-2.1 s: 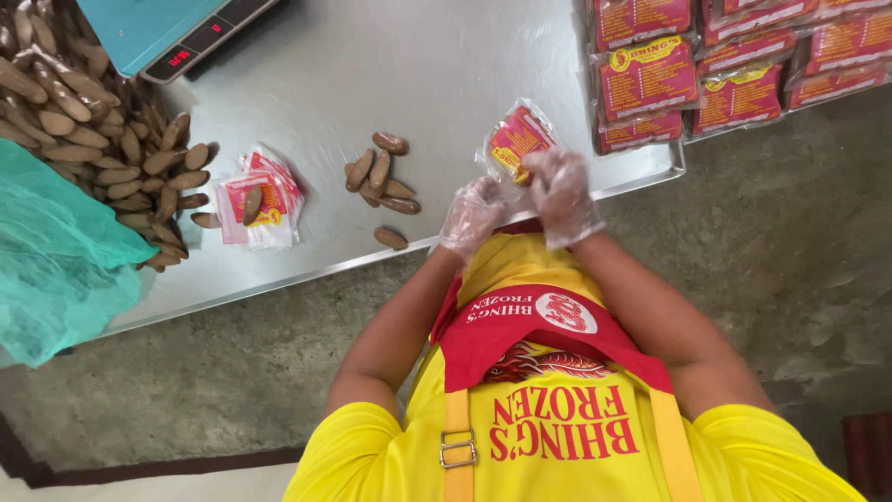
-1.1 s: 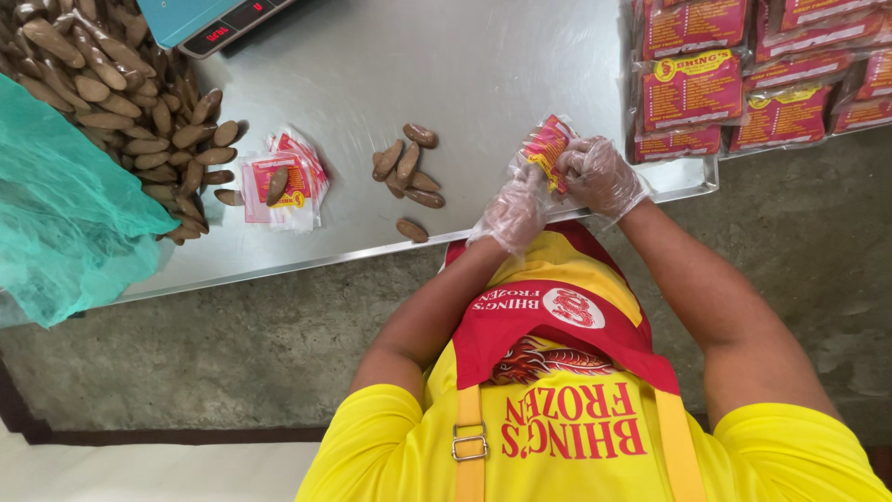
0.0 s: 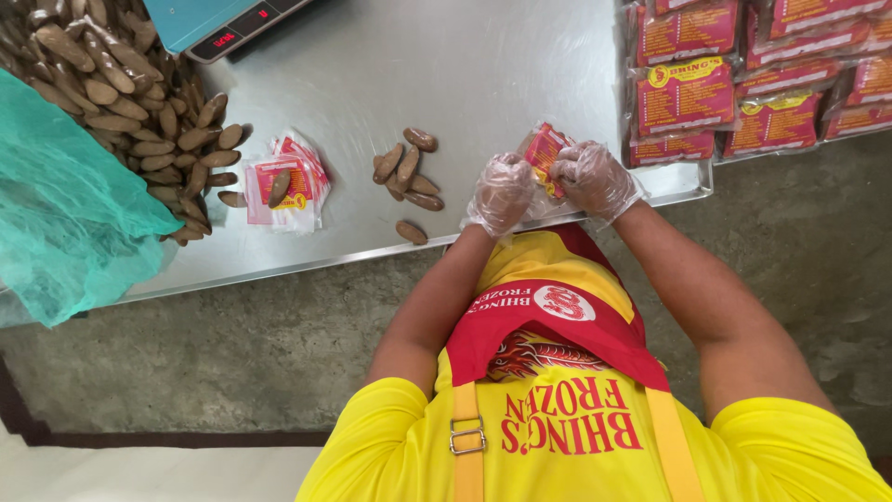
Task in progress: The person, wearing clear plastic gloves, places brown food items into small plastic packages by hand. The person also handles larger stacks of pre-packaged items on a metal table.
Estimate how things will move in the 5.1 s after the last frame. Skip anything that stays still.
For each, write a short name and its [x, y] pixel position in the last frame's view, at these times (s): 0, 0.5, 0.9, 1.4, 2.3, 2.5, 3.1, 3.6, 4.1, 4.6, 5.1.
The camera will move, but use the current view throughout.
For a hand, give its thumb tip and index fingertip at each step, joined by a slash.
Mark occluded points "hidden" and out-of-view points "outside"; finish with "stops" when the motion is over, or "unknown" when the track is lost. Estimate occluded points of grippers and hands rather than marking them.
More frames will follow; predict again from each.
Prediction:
red and yellow printed plastic pouch: [545, 159] [542, 178] [539, 174] [537, 179] [549, 176] [546, 177] [537, 177] [540, 180] stops
brown oblong food piece: [407, 166] [407, 166] [411, 155] [499, 231] hidden hidden hidden hidden hidden hidden hidden
brown oblong food piece: [420, 139] [420, 139] [420, 139] [420, 139] [420, 139] [420, 139] [420, 139] [417, 127] [513, 241] hidden hidden
left hand: [528, 177]/[528, 173] [524, 208]/[526, 198] [422, 168]/[405, 149] [495, 233]/[496, 240] [541, 218]/[539, 207] [547, 208]/[542, 193] [528, 226]/[538, 219] [432, 115]/[422, 97] [506, 250]/[498, 248] [539, 206]/[538, 204] [382, 180]/[362, 170]
right hand: [558, 177]/[555, 177] [558, 189]/[554, 182] [557, 183]/[553, 180] [553, 188]/[547, 184] [531, 196]/[509, 194] [527, 207]/[508, 200] [528, 164]/[514, 155] [555, 163]/[558, 141] [549, 208]/[548, 194] [545, 217]/[545, 203] [547, 217]/[544, 205]

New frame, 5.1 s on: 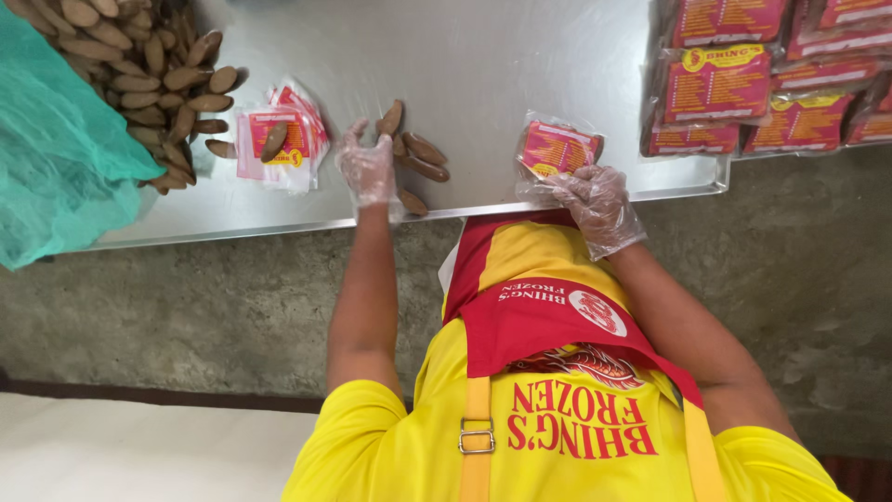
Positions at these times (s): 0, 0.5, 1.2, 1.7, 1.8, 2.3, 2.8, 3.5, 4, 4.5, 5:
brown oblong food piece: [425, 169] [426, 167] [523, 215] hidden hidden hidden hidden hidden hidden hidden hidden
brown oblong food piece: [413, 202] [413, 202] [413, 202] [413, 202] [413, 202] [413, 202] [448, 209] hidden hidden hidden hidden
brown oblong food piece: [399, 146] [399, 146] [399, 146] [399, 146] [399, 146] [399, 146] [399, 146] [399, 146] [399, 146] [400, 135] [499, 212]
left hand: [382, 139]/[362, 126] [442, 178]/[414, 155] [510, 209]/[517, 222] [531, 196]/[538, 193] [527, 187]/[535, 188] [468, 191]/[467, 179] [448, 202]/[441, 194] [548, 200]/[544, 196] [538, 205]/[544, 203] [409, 144]/[398, 126] [491, 228]/[493, 209]
right hand: [555, 194]/[553, 181] [552, 191]/[549, 176] [536, 192]/[536, 175] [537, 190]/[537, 176] [538, 191]/[536, 178] [544, 184]/[544, 172] [569, 194]/[574, 183] [560, 204]/[564, 201] [563, 205]/[567, 198] [561, 209]/[562, 200] [542, 199]/[556, 184]

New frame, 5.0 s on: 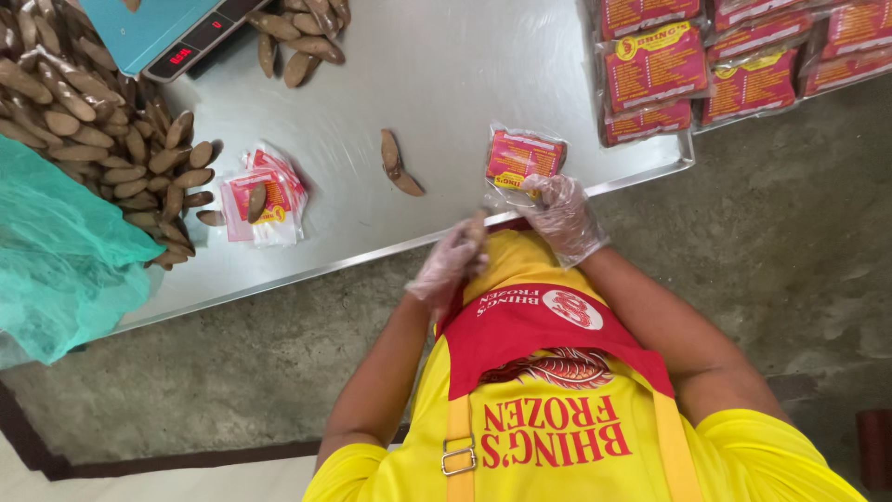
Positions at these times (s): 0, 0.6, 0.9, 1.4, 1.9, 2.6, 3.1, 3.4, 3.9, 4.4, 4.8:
brown oblong food piece: [407, 183] [407, 183] [407, 183] [397, 182] [511, 219] hidden hidden hidden hidden hidden hidden
brown oblong food piece: [390, 151] [390, 151] [390, 151] [390, 151] [390, 151] [390, 151] [430, 165] [444, 171] [473, 211] hidden hidden
left hand: [476, 242]/[478, 222] [513, 198]/[521, 196] [513, 202]/[517, 206] [403, 181]/[382, 169] [504, 224]/[511, 211] [494, 218]/[504, 213] [426, 180]/[413, 163] [441, 186]/[429, 167] [456, 217]/[458, 204] [503, 204]/[505, 193] [488, 184]/[491, 185]
right hand: [517, 205]/[528, 188] [523, 208]/[518, 197] [523, 211]/[521, 196] [543, 198]/[548, 161] [530, 213]/[534, 208] [537, 217]/[539, 212] [519, 219]/[522, 187] [513, 210]/[505, 185] [514, 212]/[498, 192] stops

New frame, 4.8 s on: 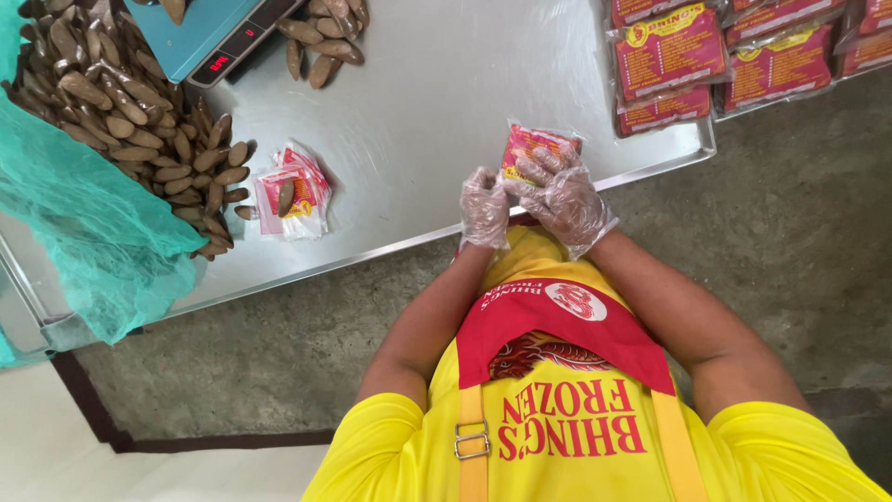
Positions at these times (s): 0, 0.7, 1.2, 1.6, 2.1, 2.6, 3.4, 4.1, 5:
red and yellow printed plastic pouch: [539, 159] [516, 158] [496, 138] [468, 121] [449, 171] [453, 155] [440, 171] [516, 118] outside
left hand: [503, 178]/[506, 180] [486, 173]/[494, 145] [506, 145]/[498, 137] [456, 133]/[459, 139] [408, 152]/[438, 146] [404, 135]/[446, 133] [422, 152]/[408, 151] [503, 130]/[503, 107] [330, 74]/[305, 78]
right hand: [522, 204]/[508, 184] [550, 162]/[536, 146] [513, 120]/[494, 120] [480, 103]/[463, 100] [456, 164]/[445, 166] [455, 123]/[457, 125] [459, 154]/[459, 146] [518, 113]/[523, 79] [478, 96]/[478, 49]

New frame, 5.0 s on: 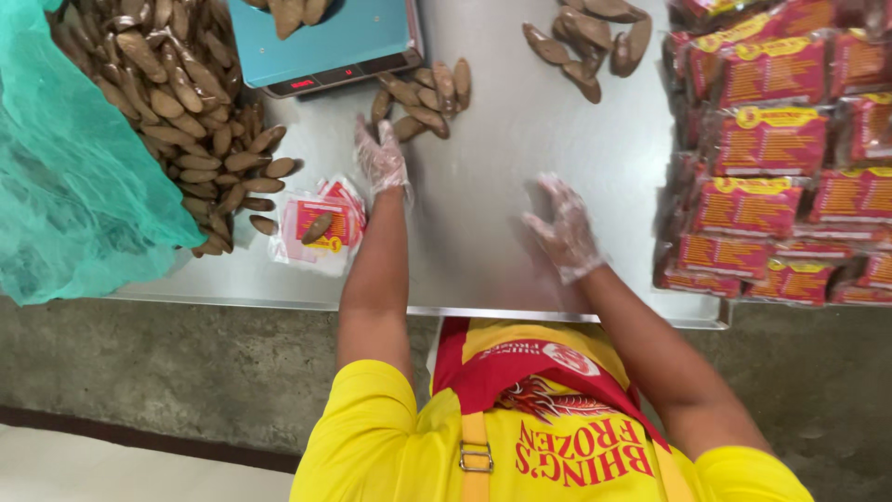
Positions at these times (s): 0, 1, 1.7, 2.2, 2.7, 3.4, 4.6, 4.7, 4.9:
red and yellow printed plastic pouch: [316, 233] [316, 233] [326, 246] [352, 241] [329, 250] [359, 272] [361, 262] [370, 259] [366, 246]
bunch of brown oblong food pieces: [422, 100] [382, 220] [367, 281] [373, 289] stops
left hand: [385, 124]/[357, 116] [458, 222]/[462, 195] [360, 266]/[355, 253] [351, 243]/[354, 242] [314, 228]/[318, 231] [350, 249]/[349, 246] [367, 250]/[367, 241] [366, 253]/[367, 246] [360, 236]/[358, 234]
right hand: [527, 216]/[543, 180] [442, 218]/[456, 202] [430, 231]/[426, 230] [372, 274]/[368, 255] [369, 256]/[382, 239] [374, 242]/[377, 234] [368, 232]/[384, 209] [393, 220]/[391, 211] [399, 215]/[397, 208]

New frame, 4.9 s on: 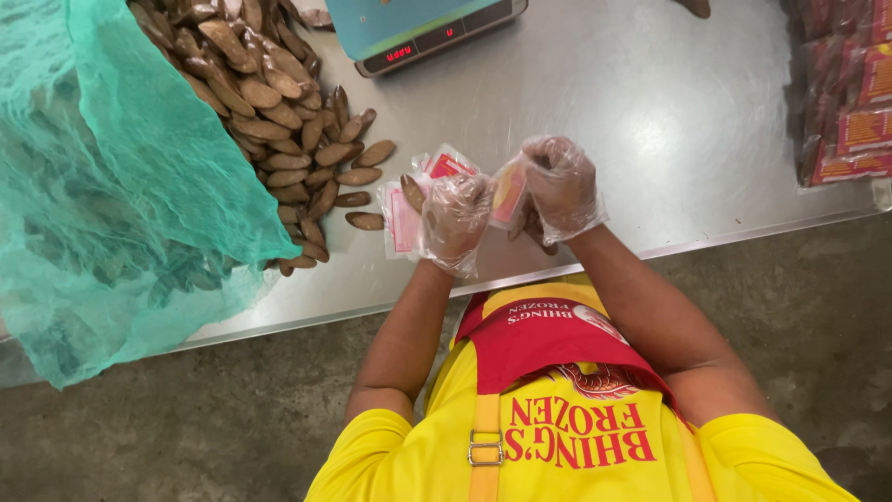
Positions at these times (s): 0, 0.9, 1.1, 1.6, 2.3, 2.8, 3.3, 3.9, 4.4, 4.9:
red and yellow printed plastic pouch: [510, 191] [508, 147] [511, 145] [564, 178] [613, 199] [601, 186] stops
bunch of brown oblong food pieces: [534, 226] [534, 226] [534, 226] [534, 226] [534, 226] [534, 226] [534, 226] [534, 226] [534, 226] [546, 243]
brown oblong food piece: hidden hidden hidden hidden [500, 172] [557, 215] [547, 220] hidden hidden hidden
left hand: [491, 190]/[489, 187] [500, 177]/[498, 159] [485, 146]/[478, 129] [513, 198]/[518, 173] [509, 187]/[511, 167] [557, 230]/[553, 217] [539, 233]/[531, 234] [549, 191]/[537, 185] [489, 187]/[476, 177] [508, 228]/[494, 205]
right hand: [528, 160]/[527, 151] [521, 146]/[524, 158] [545, 160]/[531, 157] [555, 195]/[546, 190] [602, 217]/[597, 198] [583, 205]/[585, 186] [578, 203]/[577, 185] [584, 206]/[578, 188] [577, 211]/[588, 189] [590, 207]/[597, 186]

